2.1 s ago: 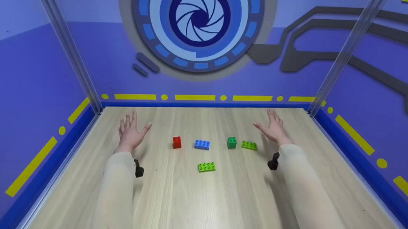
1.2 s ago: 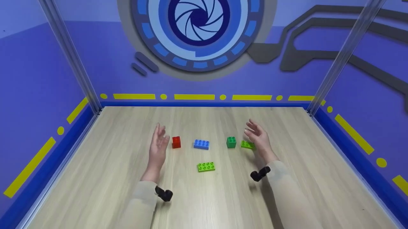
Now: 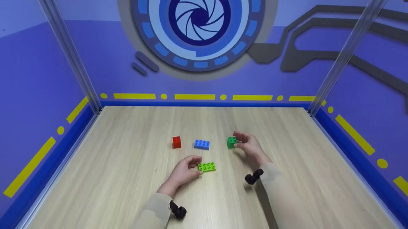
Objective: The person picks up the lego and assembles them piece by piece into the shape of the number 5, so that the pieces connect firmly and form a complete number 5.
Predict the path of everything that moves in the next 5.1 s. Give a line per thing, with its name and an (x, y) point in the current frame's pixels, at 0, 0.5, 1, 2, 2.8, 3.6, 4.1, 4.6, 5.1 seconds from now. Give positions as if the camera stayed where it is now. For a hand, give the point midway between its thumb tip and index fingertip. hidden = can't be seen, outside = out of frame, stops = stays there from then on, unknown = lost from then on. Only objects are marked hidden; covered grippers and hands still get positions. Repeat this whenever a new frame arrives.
dark green square lego brick: (231, 142) (231, 142) (229, 145) (221, 153) (213, 162) stops
right hand: (237, 141) (235, 142) (235, 146) (226, 154) (216, 163) stops

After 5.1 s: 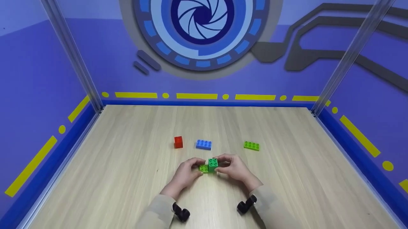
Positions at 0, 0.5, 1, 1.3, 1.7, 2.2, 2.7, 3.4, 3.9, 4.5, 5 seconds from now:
left hand: (206, 169) (207, 169) (206, 169) (206, 169) (206, 169) (206, 169) (205, 164) (202, 154) (202, 145) (203, 146) (205, 148)

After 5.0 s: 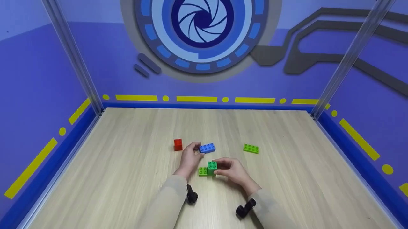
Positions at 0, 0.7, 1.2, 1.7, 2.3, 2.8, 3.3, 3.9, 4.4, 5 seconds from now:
blue rectangular lego brick: (207, 148) (202, 151) (198, 154) (201, 157) (203, 159) (207, 161) stops
left hand: (205, 151) (199, 153) (195, 156) (197, 159) (199, 160) (203, 162) stops

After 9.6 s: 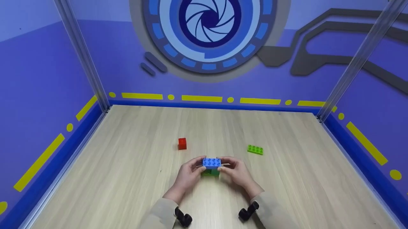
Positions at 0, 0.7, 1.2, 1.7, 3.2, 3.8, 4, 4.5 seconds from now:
left hand: (208, 163) (208, 163) (207, 163) (208, 163) (184, 150) (182, 144) stops

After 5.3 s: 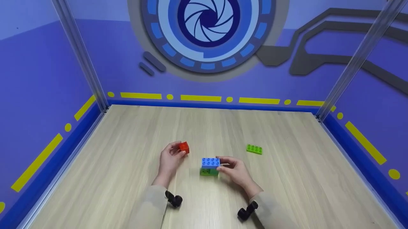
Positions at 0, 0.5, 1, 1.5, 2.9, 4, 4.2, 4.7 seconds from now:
red square lego brick: (184, 148) (186, 149) (191, 150) (199, 153) (207, 158) stops
left hand: (186, 149) (187, 150) (192, 151) (200, 153) (208, 159) stops

